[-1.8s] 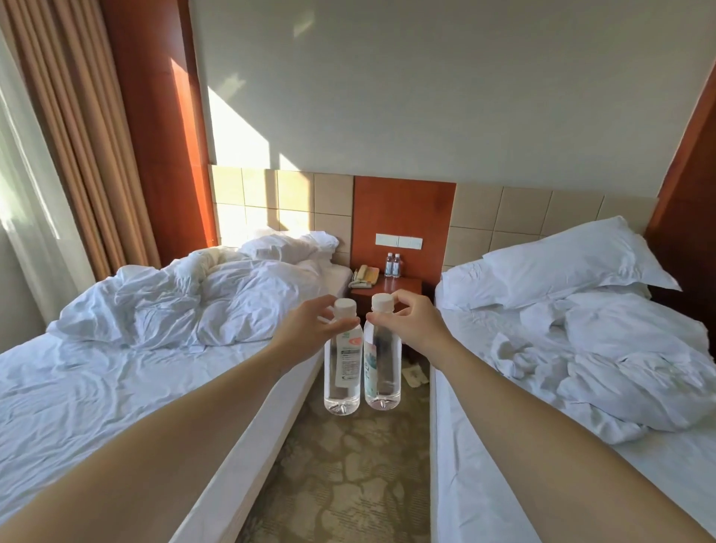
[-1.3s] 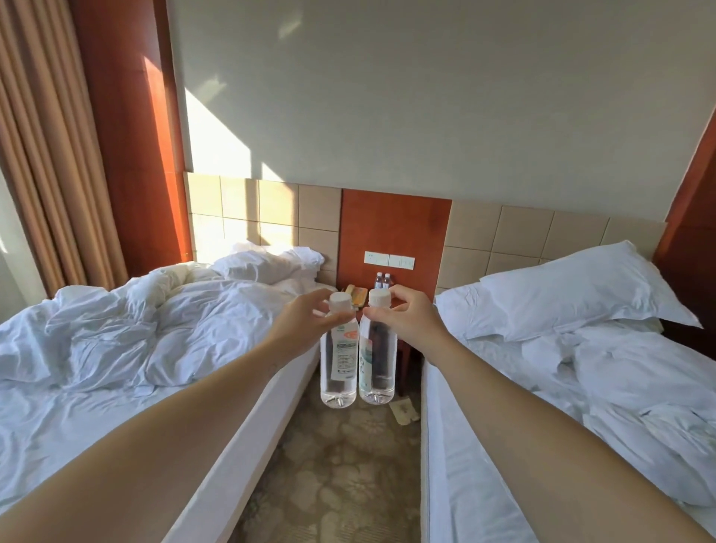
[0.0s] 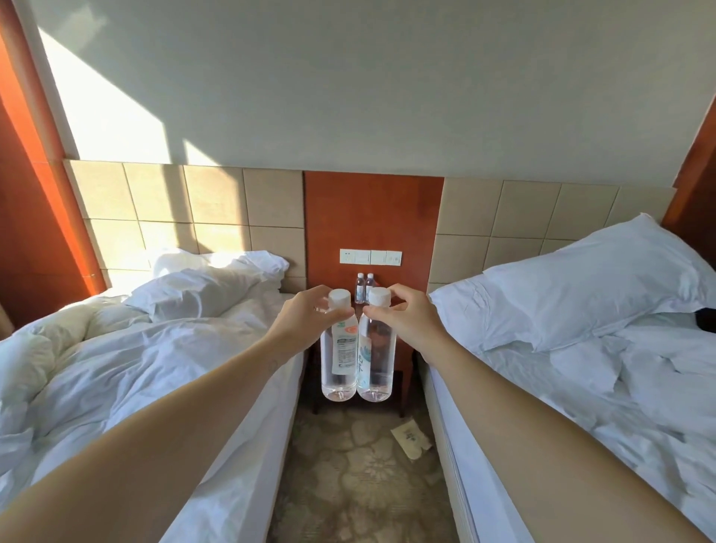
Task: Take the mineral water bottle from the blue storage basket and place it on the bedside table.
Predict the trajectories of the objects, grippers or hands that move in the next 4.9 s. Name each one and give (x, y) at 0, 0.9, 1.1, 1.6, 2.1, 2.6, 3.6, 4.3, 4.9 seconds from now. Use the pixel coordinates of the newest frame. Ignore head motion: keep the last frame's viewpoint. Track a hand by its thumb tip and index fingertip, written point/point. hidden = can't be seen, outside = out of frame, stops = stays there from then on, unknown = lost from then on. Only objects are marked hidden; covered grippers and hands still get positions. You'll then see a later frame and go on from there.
clear water bottle with white cap: (339, 349) (387, 269) (386, 264) (376, 246) (371, 239) (384, 237) (386, 283) (378, 303) (375, 302)
clear water bottle with white cap: (376, 348) (408, 270) (406, 266) (394, 246) (386, 238) (398, 236) (396, 284) (388, 304) (387, 302)
left hand: (355, 307)/(342, 308) (395, 245)/(390, 245) (393, 243)/(390, 241) (383, 229)/(377, 229) (380, 226)/(375, 222) (391, 227)/(387, 224) (389, 277)/(386, 273) (382, 295)/(380, 292) (378, 295)/(379, 291)
right hand: (361, 307)/(374, 296) (399, 246)/(403, 243) (396, 243)/(400, 239) (386, 228)/(391, 226) (382, 224)/(386, 222) (393, 226)/(396, 225) (392, 277)/(394, 275) (386, 297)/(387, 294) (384, 294)/(385, 290)

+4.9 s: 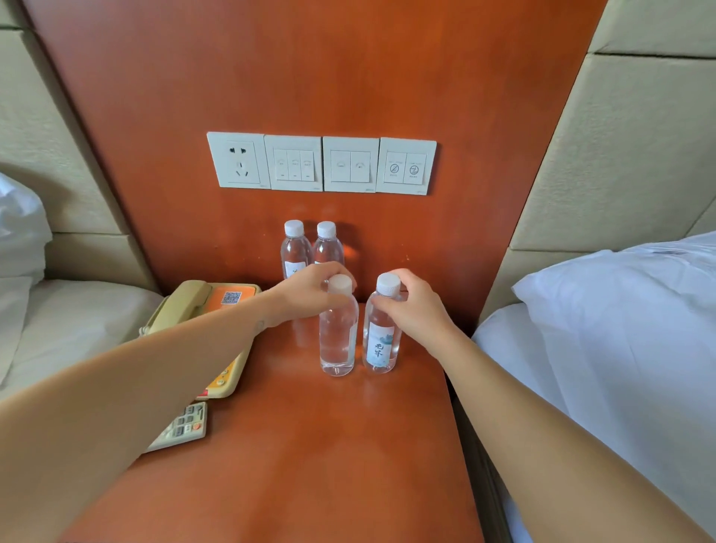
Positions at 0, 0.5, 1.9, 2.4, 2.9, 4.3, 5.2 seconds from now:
clear water bottle with white cap: (338, 328) (316, 329) (335, 281) (347, 268) (348, 266) (337, 257) (337, 257)
clear water bottle with white cap: (383, 326) (382, 326) (372, 304) (369, 304) (367, 304) (306, 288) (290, 288)
left hand: (351, 299)/(354, 286) (349, 292)/(325, 278) (339, 252)/(353, 231) (349, 242)/(359, 221) (349, 230)/(352, 219) (282, 243)/(291, 221) (274, 249)/(292, 221)
right hand: (374, 295)/(379, 279) (371, 289)/(379, 276) (366, 265)/(376, 253) (361, 270)/(369, 260) (359, 271)/(368, 257) (291, 255)/(298, 242) (273, 257)/(281, 241)

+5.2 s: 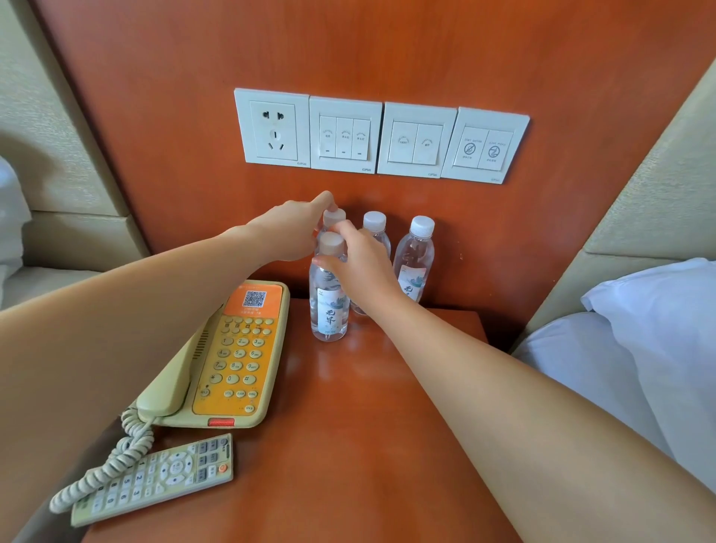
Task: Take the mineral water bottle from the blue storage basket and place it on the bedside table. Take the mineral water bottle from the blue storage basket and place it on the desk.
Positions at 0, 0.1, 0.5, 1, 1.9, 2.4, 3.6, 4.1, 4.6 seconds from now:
left hand: (310, 243)/(332, 209) (311, 243)/(333, 209) (315, 250)/(334, 209) (299, 272)/(316, 199) (323, 308)/(321, 261) (322, 305)/(329, 266) outside unknown
right hand: (314, 254)/(323, 234) (314, 253)/(321, 232) (312, 250)/(317, 230) (379, 219)/(389, 200) (411, 248)/(419, 234) (407, 253)/(420, 233) outside unknown

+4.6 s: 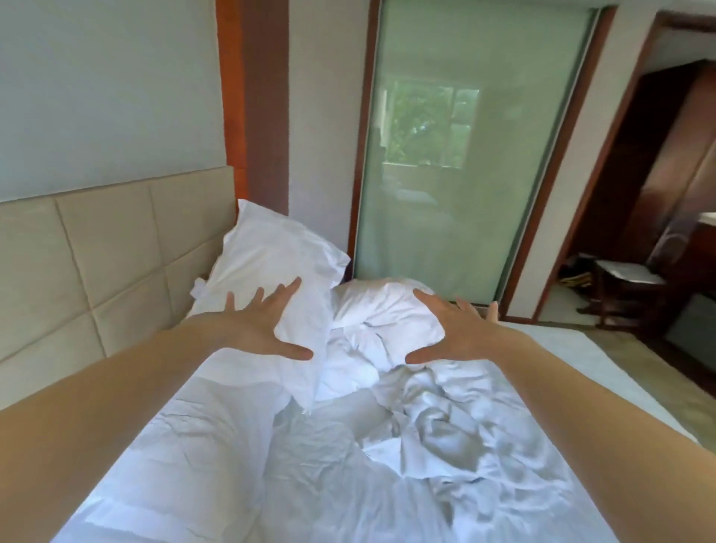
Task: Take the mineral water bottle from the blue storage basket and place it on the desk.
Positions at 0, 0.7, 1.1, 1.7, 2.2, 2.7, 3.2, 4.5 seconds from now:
left hand: (313, 356)/(299, 278) outside outside outside outside outside outside outside
right hand: (402, 357)/(414, 286) outside outside outside outside outside outside outside

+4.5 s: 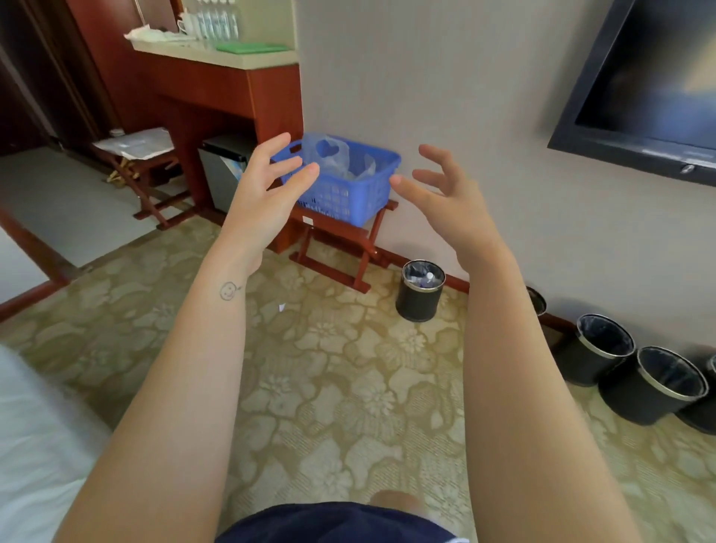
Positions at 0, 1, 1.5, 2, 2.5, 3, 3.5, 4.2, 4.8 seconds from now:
clear plastic wrapping: (333, 159) (333, 159) (333, 159) (333, 159) (333, 159) (333, 159) (333, 159) (334, 157) (334, 190)
left hand: (315, 163)/(296, 134) (344, 96)/(329, 84) (305, 77)/(295, 67) (286, 72)/(280, 63) (309, 73)/(307, 65) (330, 87)/(330, 82) (336, 97)/(337, 97) (338, 142)/(339, 146) (340, 180)/(339, 184)
right hand: (392, 172)/(417, 144) (375, 99)/(384, 85) (345, 80)/(357, 70) (323, 78)/(338, 73) (337, 75)/(350, 71) (349, 85)/(360, 85) (353, 105)/(363, 107) (350, 146)/(360, 152) (349, 169)/(350, 168)

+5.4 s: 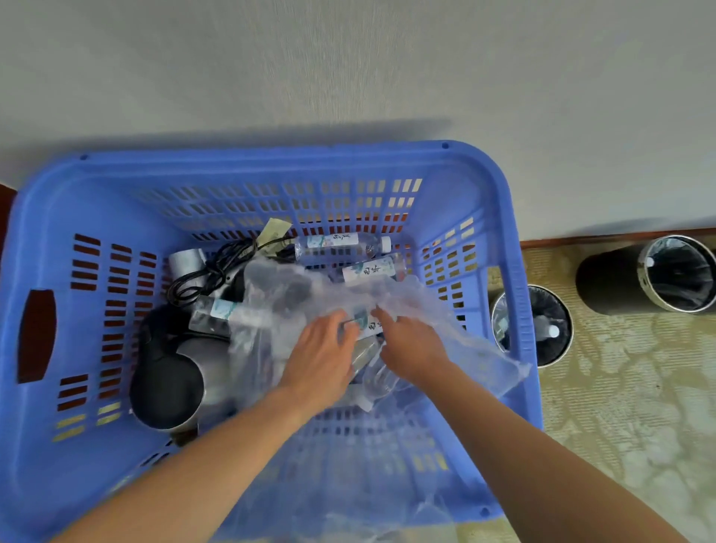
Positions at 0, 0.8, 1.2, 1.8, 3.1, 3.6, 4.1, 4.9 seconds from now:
clear water bottle with white cap: hidden hidden (335, 346) (391, 411) hidden hidden hidden hidden
clear water bottle with white cap: hidden hidden (387, 353) (511, 371) hidden hidden hidden hidden
right hand: (390, 343)/(374, 309) (363, 361)/(377, 314) (358, 363)/(379, 337) (480, 409)/(462, 331) unknown

